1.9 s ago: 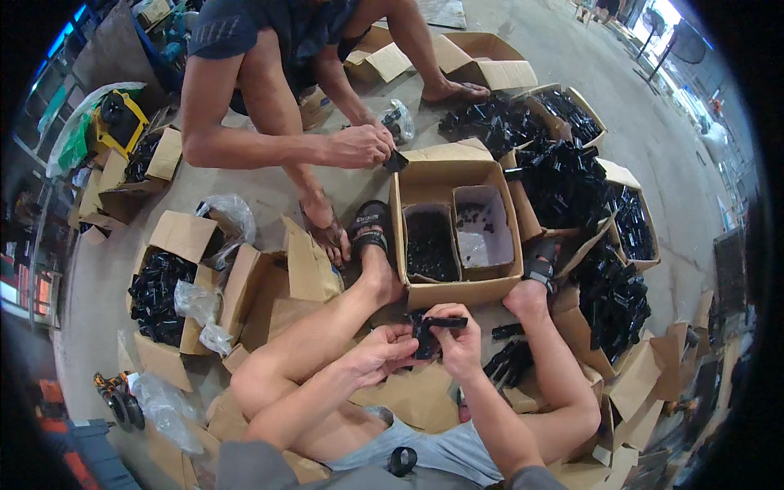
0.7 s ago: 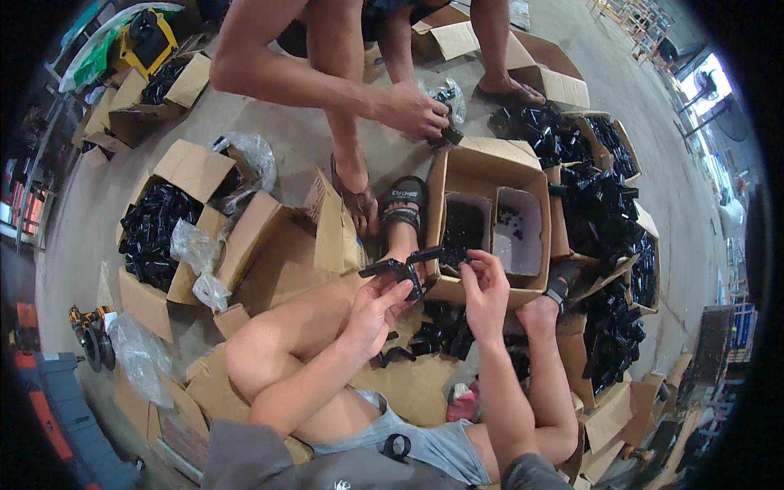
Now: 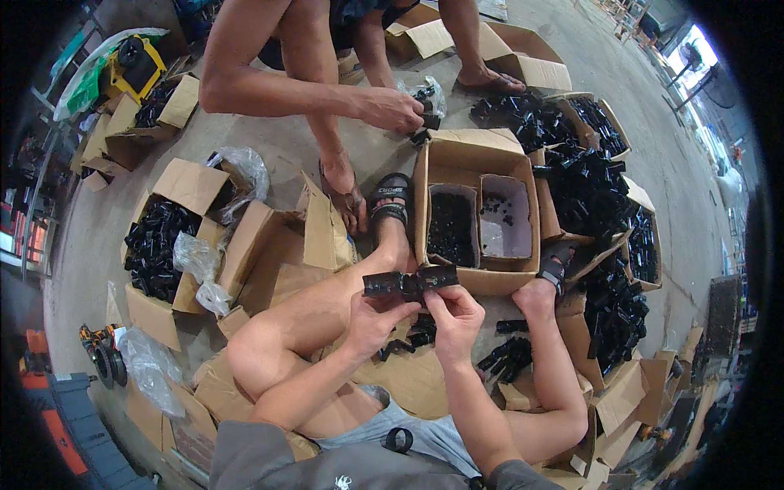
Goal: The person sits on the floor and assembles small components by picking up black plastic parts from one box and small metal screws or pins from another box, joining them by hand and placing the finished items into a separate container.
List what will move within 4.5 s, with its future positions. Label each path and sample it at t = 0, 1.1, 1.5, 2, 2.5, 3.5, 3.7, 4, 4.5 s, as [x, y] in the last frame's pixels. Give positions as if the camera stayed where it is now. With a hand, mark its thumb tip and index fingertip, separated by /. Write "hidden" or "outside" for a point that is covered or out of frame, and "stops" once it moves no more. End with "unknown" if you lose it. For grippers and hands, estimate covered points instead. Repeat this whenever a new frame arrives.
black T-shaped pipe joint clamp: [410, 284] [421, 305] [413, 303] [415, 288] stops
left hand: [415, 306]/[411, 287] [415, 310]/[423, 306] [412, 306]/[412, 299] [411, 298]/[409, 292] stops
right hand: [427, 294]/[430, 294] [431, 314]/[434, 305] [487, 236]/[488, 233] [491, 241]/[491, 237] [427, 299]/[427, 297] stops

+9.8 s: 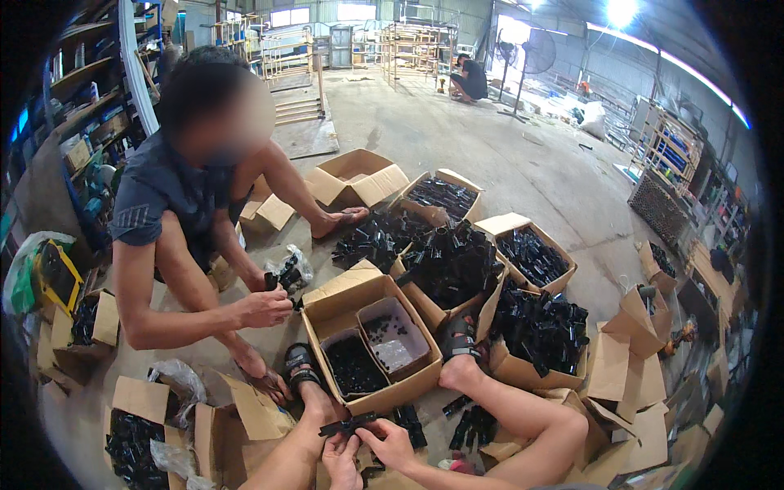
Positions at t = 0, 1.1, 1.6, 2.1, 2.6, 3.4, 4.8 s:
black T-shaped pipe joint clamp: [348, 426] [352, 429] [351, 428] [374, 428] [355, 426] [334, 431] [372, 438]
left hand: [357, 439]/[347, 431] [364, 439]/[357, 433] [357, 438]/[350, 432] [362, 437]/[363, 431] [342, 424]/[347, 417] [342, 436]/[332, 415] [374, 443]/[371, 422]
right hand: [361, 430]/[364, 426] [362, 433]/[364, 430] [372, 425]/[375, 420] [383, 419]/[380, 413] [382, 429]/[375, 421] [433, 434]/[439, 426] [385, 452]/[382, 432]

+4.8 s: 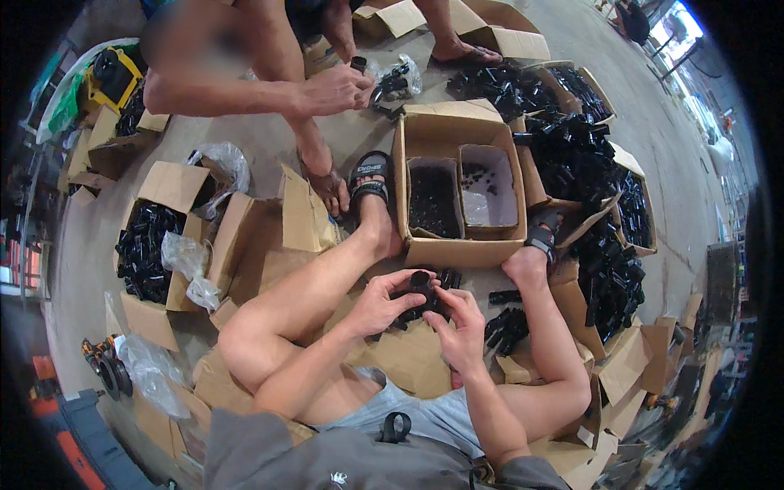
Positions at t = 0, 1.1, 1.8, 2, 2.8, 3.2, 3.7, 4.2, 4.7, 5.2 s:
black T-shaped pipe joint clamp: [423, 293] [370, 258] [385, 263] [394, 270] [397, 273] [391, 271] [404, 276] [405, 283] [405, 269] [402, 265]
left hand: [424, 300]/[431, 273] [381, 268]/[379, 244] [394, 268]/[394, 249] [400, 278]/[401, 261] [400, 280]/[403, 263] [394, 274]/[398, 258] [404, 282]/[408, 264] [411, 289]/[405, 273] [396, 271]/[407, 273] [398, 260]/[405, 266]
right hand: [426, 315]/[437, 290] [437, 201]/[438, 195] [419, 240]/[417, 231] [417, 268]/[416, 260] [415, 282]/[416, 274] [412, 286]/[415, 275] [422, 285]/[424, 275] [405, 295]/[414, 281] [414, 272]/[417, 268] [431, 219]/[435, 213]

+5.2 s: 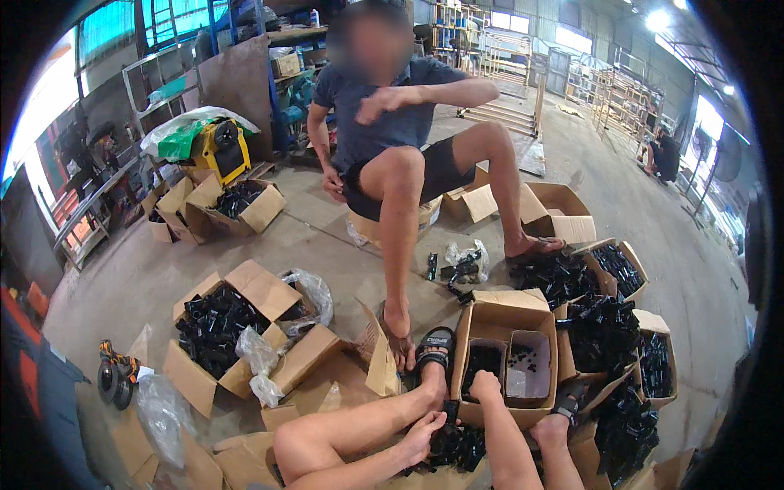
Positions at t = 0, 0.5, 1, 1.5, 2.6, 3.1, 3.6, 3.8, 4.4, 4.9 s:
black T-shaped pipe joint clamp: [447, 418] [445, 414] [447, 414] [414, 402] [427, 412] [438, 408] [439, 409] [442, 408] [455, 405] [485, 426]
left hand: [445, 414]/[448, 419] [443, 411]/[445, 418] [445, 413]/[447, 417] [401, 389]/[406, 391] [425, 404]/[427, 406] [437, 406]/[435, 402] [439, 408]/[434, 401] [441, 408]/[437, 401] [459, 409]/[452, 403] [489, 431]/[480, 427]
right hand: [475, 386]/[479, 382] [473, 388]/[476, 383] [472, 388]/[479, 385] [507, 376]/[509, 376] [515, 363]/[515, 359] [458, 412]/[462, 406] [449, 411]/[453, 406] [451, 411]/[454, 409] [466, 408]/[468, 405] [495, 432]/[497, 427]

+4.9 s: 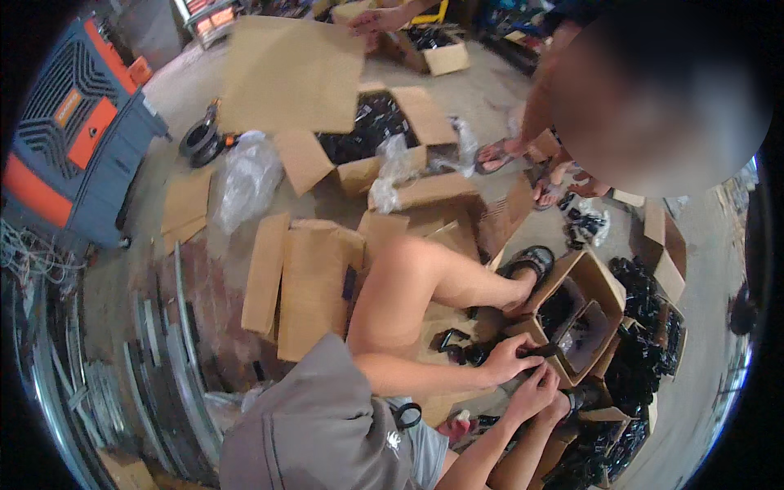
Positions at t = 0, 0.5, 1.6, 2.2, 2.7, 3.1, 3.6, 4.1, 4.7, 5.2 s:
black T-shaped pipe joint clamp: [539, 353] [531, 372] [517, 357] [515, 359] [519, 371] [523, 368] [504, 328] [501, 322] [508, 328] [508, 330]
left hand: [539, 359]/[535, 351] [533, 376]/[532, 367] [526, 355]/[522, 348] [519, 352]/[516, 346] [502, 382]/[505, 376] [506, 379]/[508, 375] [481, 314]/[501, 312] [476, 318]/[506, 302] [493, 319]/[515, 306] [491, 324]/[508, 314]
right hand: [544, 364]/[545, 361] [541, 383]/[539, 383] [529, 361]/[536, 357] [518, 371]/[525, 365] [529, 384]/[540, 378] [526, 383]/[542, 380] [546, 317]/[548, 312] [532, 326]/[535, 321] [512, 334]/[517, 327] [504, 338]/[508, 330]

